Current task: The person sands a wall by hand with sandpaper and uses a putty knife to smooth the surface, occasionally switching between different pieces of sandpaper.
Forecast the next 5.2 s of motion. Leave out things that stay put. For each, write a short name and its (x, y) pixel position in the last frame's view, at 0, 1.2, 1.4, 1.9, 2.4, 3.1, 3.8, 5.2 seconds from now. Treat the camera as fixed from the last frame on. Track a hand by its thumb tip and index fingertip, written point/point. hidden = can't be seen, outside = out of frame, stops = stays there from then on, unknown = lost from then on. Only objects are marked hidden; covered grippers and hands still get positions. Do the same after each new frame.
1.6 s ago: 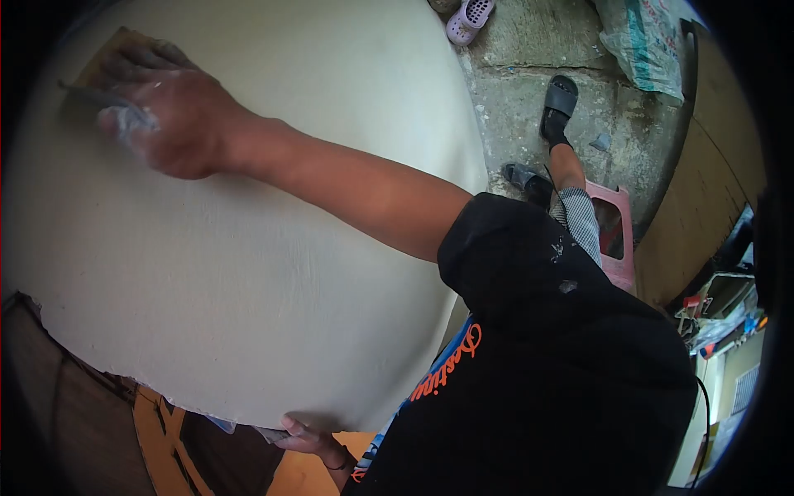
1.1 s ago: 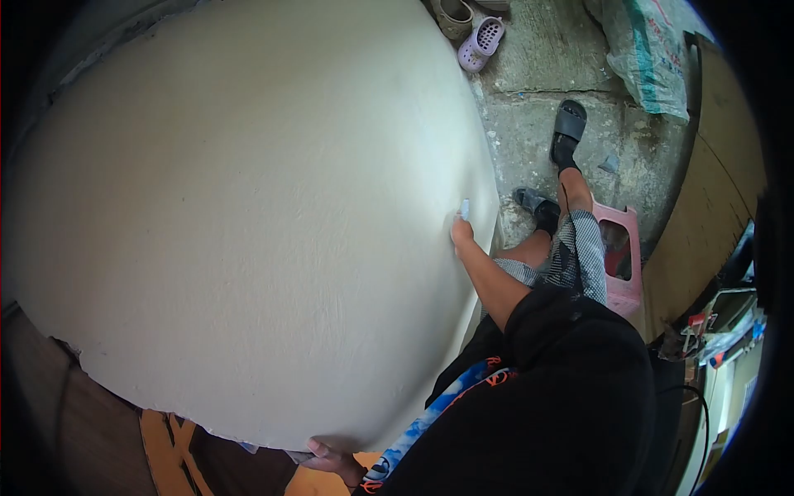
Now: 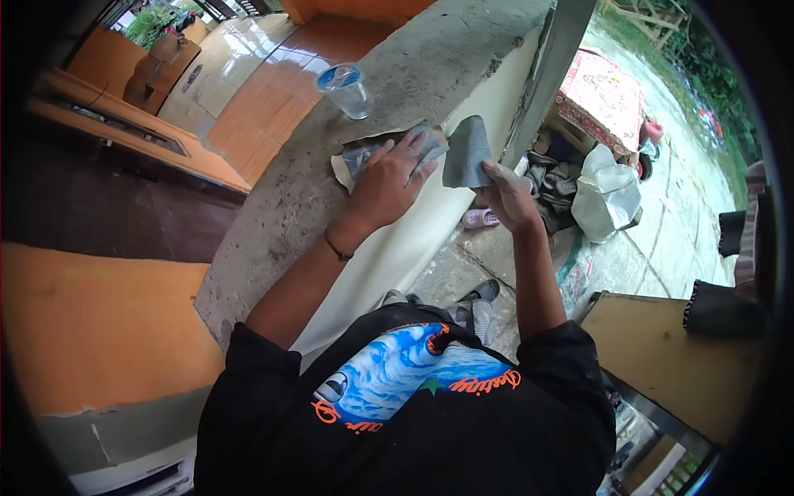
small gray sandpaper piece: (466, 154) (374, 205) (377, 203) (379, 204) (384, 207) (491, 201) (386, 239) (496, 83)
large folded gray sandpaper sheet: (387, 153) (348, 255) (354, 254) (358, 253) (352, 251) (346, 178) (365, 172) (369, 156)
left hand: (428, 160)/(421, 136) (346, 194)/(375, 178) (349, 191)/(375, 177) (353, 186)/(379, 173) (360, 195)/(382, 183) (326, 156)/(353, 157) (389, 203)/(396, 177) (398, 195)/(396, 151)
right hand: (491, 160)/(472, 161) (413, 219)/(406, 212) (439, 218)/(422, 208) (429, 227)/(416, 210) (426, 228)/(424, 220) (496, 219)/(494, 207) (380, 243)/(382, 237) (490, 79)/(494, 89)

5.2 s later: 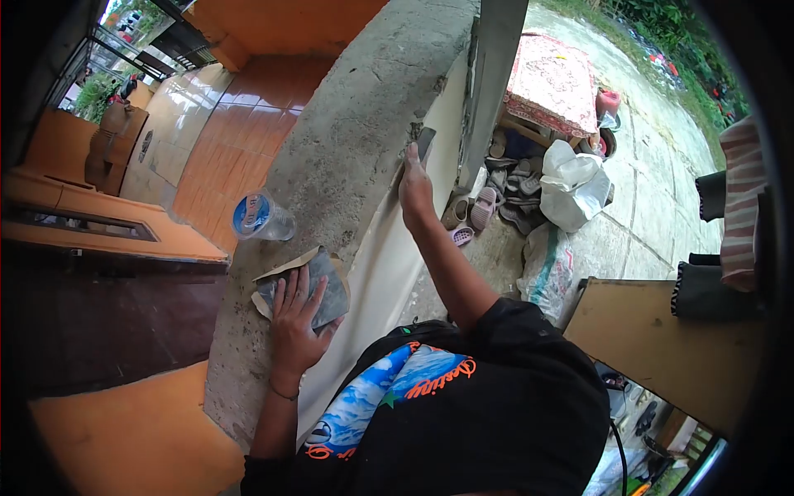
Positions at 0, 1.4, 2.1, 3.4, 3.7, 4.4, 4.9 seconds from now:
small gray sandpaper piece: (421, 145) (457, 85) (460, 92) (437, 142) (413, 178) (397, 209) (367, 270)
large folded gray sandpaper sheet: (301, 289) (305, 288) (302, 289) (301, 291) (303, 290) (280, 304) (279, 304)
left hand: (339, 318)/(325, 277) (342, 318)/(322, 278) (341, 319)/(323, 279) (338, 322)/(324, 278) (335, 318)/(325, 272) (311, 319)/(305, 293) (311, 318)/(305, 294)
right hand: (412, 148)/(422, 147) (460, 77)/(449, 87) (451, 95)/(437, 101) (430, 138)/(431, 132) (407, 172)/(399, 166) (381, 219)/(385, 198) (348, 285)/(344, 269)

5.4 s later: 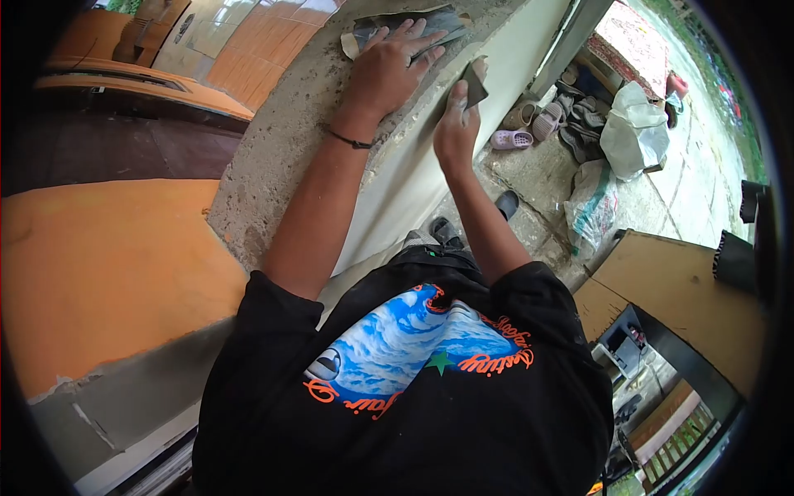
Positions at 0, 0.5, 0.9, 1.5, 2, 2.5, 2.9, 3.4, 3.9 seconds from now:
small gray sandpaper piece: (473, 86) (399, 164) (417, 156) (452, 135) (399, 185) (405, 209) (406, 213) (392, 213) (418, 181)
large folded gray sandpaper sheet: (407, 32) (383, 50) (420, 36) (420, 34) (399, 44) (385, 52) (380, 54) stops
left hand: (446, 56)/(441, 32) (435, 48)/(424, 29) (440, 56)/(426, 36) (445, 56)/(428, 41) (446, 51)/(435, 33) (440, 51)/(428, 29) stops
right hand: (450, 96)/(449, 84) (389, 174)/(409, 135) (419, 157)/(438, 138) (439, 139)/(440, 130) (392, 196)/(412, 174) (402, 194)/(400, 211) (407, 197)/(401, 207) (385, 219)/(393, 224) (404, 193)/(410, 198)

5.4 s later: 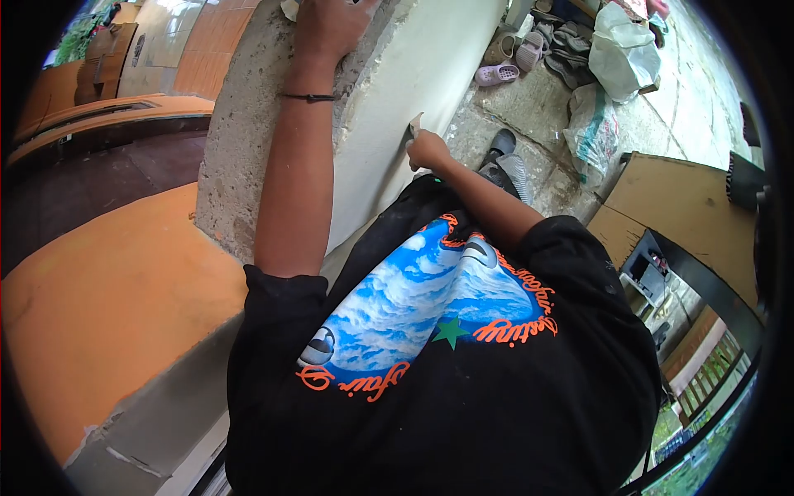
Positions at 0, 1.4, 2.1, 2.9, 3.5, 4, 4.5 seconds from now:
small gray sandpaper piece: (413, 131) (415, 129) (432, 75) outside outside outside outside
large folded gray sandpaper sheet: (323, 4) outside outside outside stops
left hand: outside (434, 3)/outside outside outside stops
right hand: (410, 158)/(418, 141) (413, 139)/(412, 138) (429, 94)/(437, 87) outside/(485, 0) outside outside outside

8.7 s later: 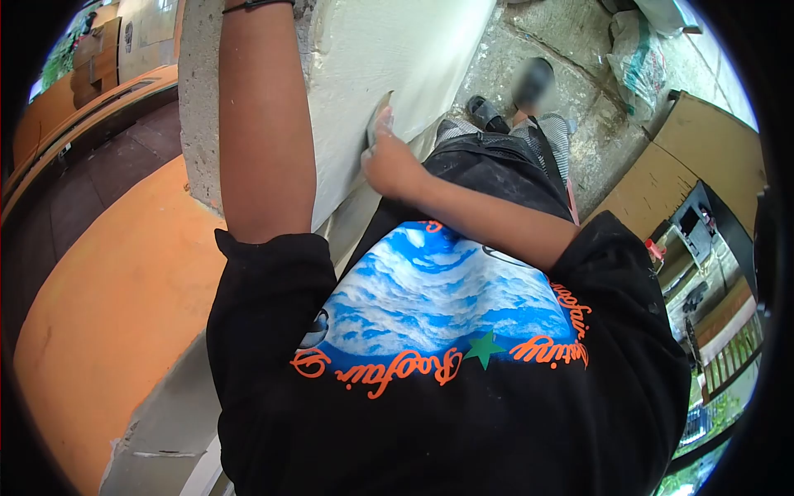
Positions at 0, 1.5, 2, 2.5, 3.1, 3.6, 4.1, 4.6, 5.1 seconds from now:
small gray sandpaper piece: hidden hidden hidden (411, 79) (441, 32) outside outside outside (438, 37)

